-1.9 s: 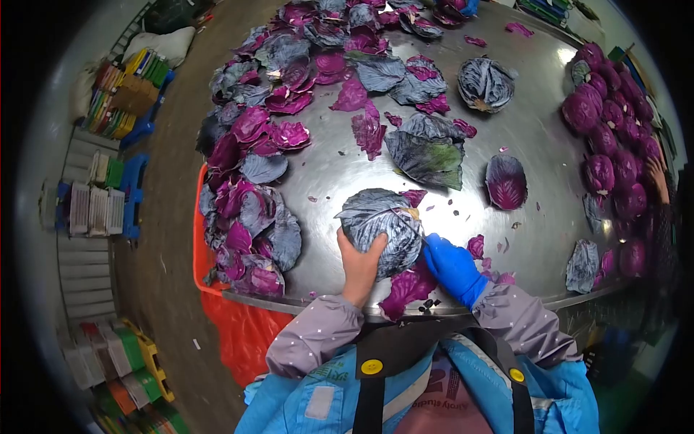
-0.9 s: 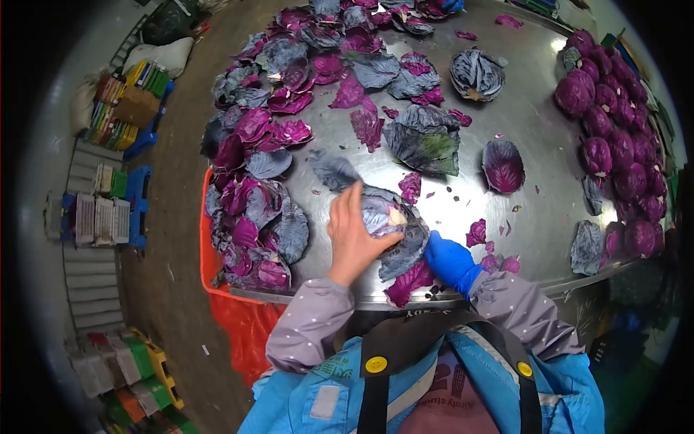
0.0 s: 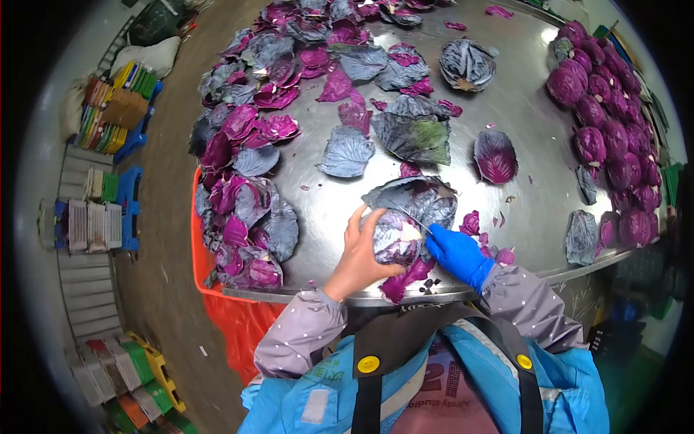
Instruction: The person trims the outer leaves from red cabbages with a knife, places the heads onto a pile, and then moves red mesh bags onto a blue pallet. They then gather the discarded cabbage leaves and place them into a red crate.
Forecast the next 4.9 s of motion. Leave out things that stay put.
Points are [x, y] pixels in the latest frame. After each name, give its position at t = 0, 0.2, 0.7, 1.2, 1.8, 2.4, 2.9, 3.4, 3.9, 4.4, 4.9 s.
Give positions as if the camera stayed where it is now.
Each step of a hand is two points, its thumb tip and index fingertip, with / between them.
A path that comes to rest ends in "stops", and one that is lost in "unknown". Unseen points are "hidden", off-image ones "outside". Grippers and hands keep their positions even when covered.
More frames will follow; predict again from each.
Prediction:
large red cabbage: [393, 239] [390, 229] [396, 221] [377, 247] [379, 243] [387, 236] [363, 244] [373, 239] [384, 233] [372, 239] [378, 236]
curved knife: [415, 222] [406, 232] [426, 213] [443, 198] [402, 223] [401, 206] [395, 222] [375, 218] [385, 216] [394, 214] [393, 186]
cabbage stem end with outer leaves: [418, 197] [418, 197] [418, 197] [440, 191] [482, 204] stops
left hand: [398, 266]/[380, 211] [399, 247]/[369, 199] [408, 234]/[374, 194] [385, 275]/[353, 231] [390, 263]/[352, 223] [410, 251]/[375, 213] [373, 263]/[332, 229] [390, 252]/[345, 213] [400, 247]/[358, 209] [384, 251]/[341, 224] [388, 252]/[352, 210]
right hand: [429, 243]/[431, 235] [428, 254]/[432, 245] [428, 220]/[425, 208] [445, 213]/[445, 208] [412, 238]/[407, 216] [409, 217]/[405, 201] [412, 237]/[411, 230] [401, 237]/[384, 213] [386, 198]/[373, 184] [392, 233]/[394, 207] [405, 215]/[403, 200]

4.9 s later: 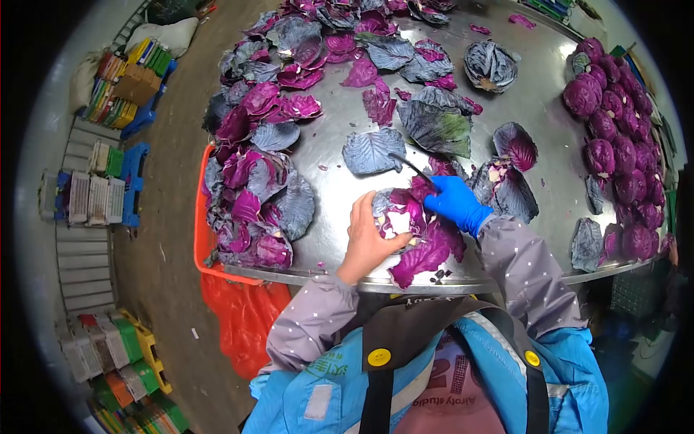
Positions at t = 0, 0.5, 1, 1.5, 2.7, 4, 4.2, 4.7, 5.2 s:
curved knife: [415, 171] [413, 184] [413, 192] [433, 174] [433, 173] [443, 159] [424, 183] [452, 182] [413, 185]
left hand: [406, 236]/[374, 191] [391, 225]/[376, 178] [414, 233]/[389, 185] [407, 233]/[383, 188] [401, 236]/[388, 182] [415, 230]/[389, 187] [417, 229]/[389, 187] [389, 227]/[386, 175] [414, 233]/[390, 186]
right hand: [425, 201]/[423, 187] [414, 212]/[421, 184] [433, 219]/[425, 194] [432, 195]/[435, 182] [430, 206]/[439, 177] [441, 182]/[450, 166] [422, 214]/[438, 198] [448, 212]/[454, 195] [426, 208]/[422, 182]

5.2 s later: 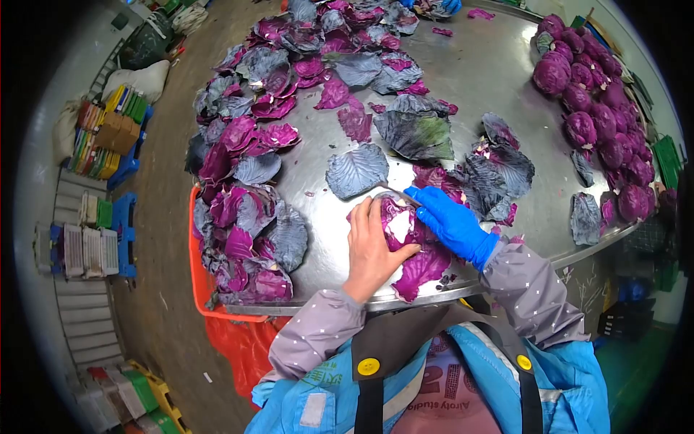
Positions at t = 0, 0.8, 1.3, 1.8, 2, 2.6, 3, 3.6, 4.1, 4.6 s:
large red cabbage: [396, 222] [403, 216] [401, 214] [393, 226] [393, 223] [394, 224] [397, 226] [402, 238] [403, 239] [404, 223]
curved knife: [401, 195] [394, 171] [395, 167] [415, 165] [417, 209] [391, 193] [413, 167] [445, 175] [414, 215] [412, 190]
left hand: [411, 244]/[379, 201] [418, 235]/[387, 194] [414, 231]/[387, 193] [398, 248]/[370, 208] [399, 248]/[372, 206] [411, 249]/[389, 203] [401, 257]/[382, 210] [419, 257]/[393, 219] [420, 256]/[405, 221] [425, 240]/[410, 206]
right hand: [419, 216]/[410, 191] [410, 188]/[405, 171] [408, 185]/[407, 173] [422, 180]/[421, 165] [435, 222]/[427, 203] [409, 218]/[415, 202] [419, 194]/[421, 184] [449, 197]/[448, 178] [453, 215]/[435, 202] [433, 193]/[435, 188]

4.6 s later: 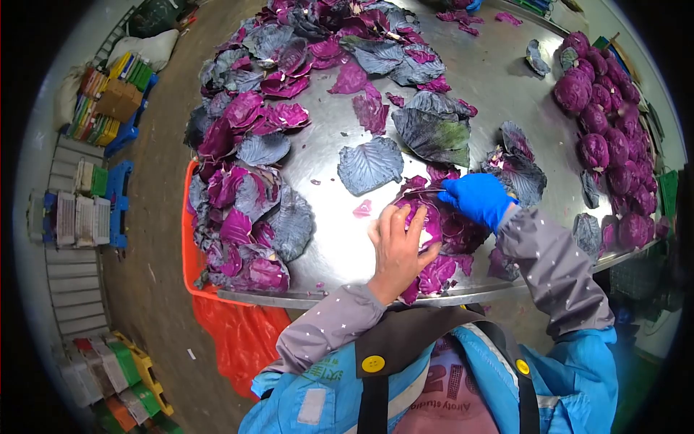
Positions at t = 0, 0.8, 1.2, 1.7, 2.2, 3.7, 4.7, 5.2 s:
large red cabbage: [414, 226] [411, 246] [405, 242] [403, 247] [385, 248] [364, 247] [333, 240] [351, 240]
curved knife: [425, 191] [421, 216] [430, 206] [414, 226] [396, 208] [432, 193] [429, 186] [393, 207]
left hand: [433, 245]/[423, 209] [418, 277]/[418, 247] [407, 269]/[395, 236] [411, 274]/[406, 242] [390, 273]/[370, 227] [357, 249]/[338, 218] [300, 248]/[323, 222] [384, 267]/[372, 231]
right hand: [446, 197]/[449, 191] [424, 250]/[414, 217] [439, 247]/[435, 222] [425, 261]/[434, 240] [395, 250]/[404, 213] [431, 222]/[431, 216] [425, 220]/[432, 188] [393, 261]/[395, 219]

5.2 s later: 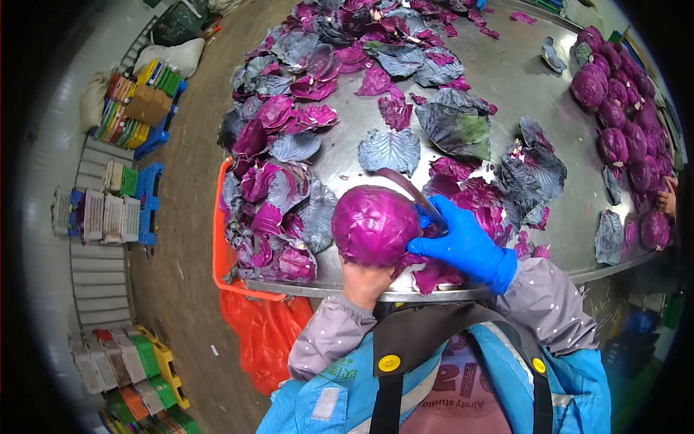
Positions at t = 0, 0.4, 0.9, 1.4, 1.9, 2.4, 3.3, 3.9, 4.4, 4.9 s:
large red cabbage: [375, 226] [391, 219] [587, 198] [585, 162] stops
small red cabbage: [455, 125] [455, 125] [455, 125] [455, 125] [455, 125] [446, 126] [428, 132] [418, 148] [423, 157] [423, 161]
curved knife: [414, 194] [449, 216] [566, 258] [500, 171] [496, 148] [492, 122] hidden hidden [458, 145] [465, 137]
cabbage stem end with outer leaves: [532, 178] [532, 178] [532, 178] [482, 182] [287, 199] stops
cupped purple leaf with grey rim: [534, 133] [534, 133] [534, 133] [509, 139] [341, 221] stops
bunch of purple cabbage leaves: [458, 222] [458, 222] [493, 198] [406, 217] [248, 197] hidden hidden hidden hidden hidden
left hand: [407, 254]/[396, 221] [412, 241]/[408, 214] [535, 263]/[548, 214] [451, 246]/[461, 229] [267, 171]/[263, 154] [462, 124]/[444, 90] [441, 138]/[417, 104] [391, 186]/[375, 148] [429, 176]/[420, 137] [436, 179]/[416, 143]
right hand: [414, 245]/[417, 207] [442, 235]/[439, 198] [598, 221]/[578, 214] [496, 187]/[507, 166] [456, 134]/[454, 118] [491, 147]/[490, 136] [465, 143]/[460, 130] [455, 152]/[462, 141] [465, 164]/[468, 153] [471, 159]/[471, 160]

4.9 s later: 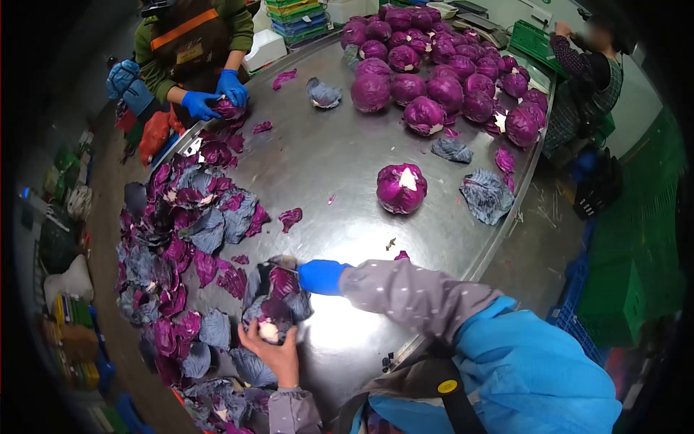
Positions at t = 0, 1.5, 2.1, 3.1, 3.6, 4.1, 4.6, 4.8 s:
small red cabbage: [271, 321] [295, 351] [302, 353] [300, 344] [291, 357] [311, 362] [312, 356] [312, 354]
curved knife: [287, 269] [275, 306] [277, 325] [285, 321] [292, 290] [297, 334] [303, 343] [304, 343]
left hand: [290, 328]/[253, 319] [311, 360]/[269, 345] [321, 363]/[276, 350] [321, 350]/[271, 340] [269, 379]/[274, 354] [320, 375]/[287, 351] [331, 363]/[285, 352] [331, 361]/[285, 349]
right hand: [305, 283]/[307, 279] [309, 322]/[295, 312] [304, 330]/[284, 320] [309, 330]/[307, 317] [315, 296]/[315, 289] [314, 351]/[309, 338] [330, 349]/[310, 335] [335, 350]/[310, 338]

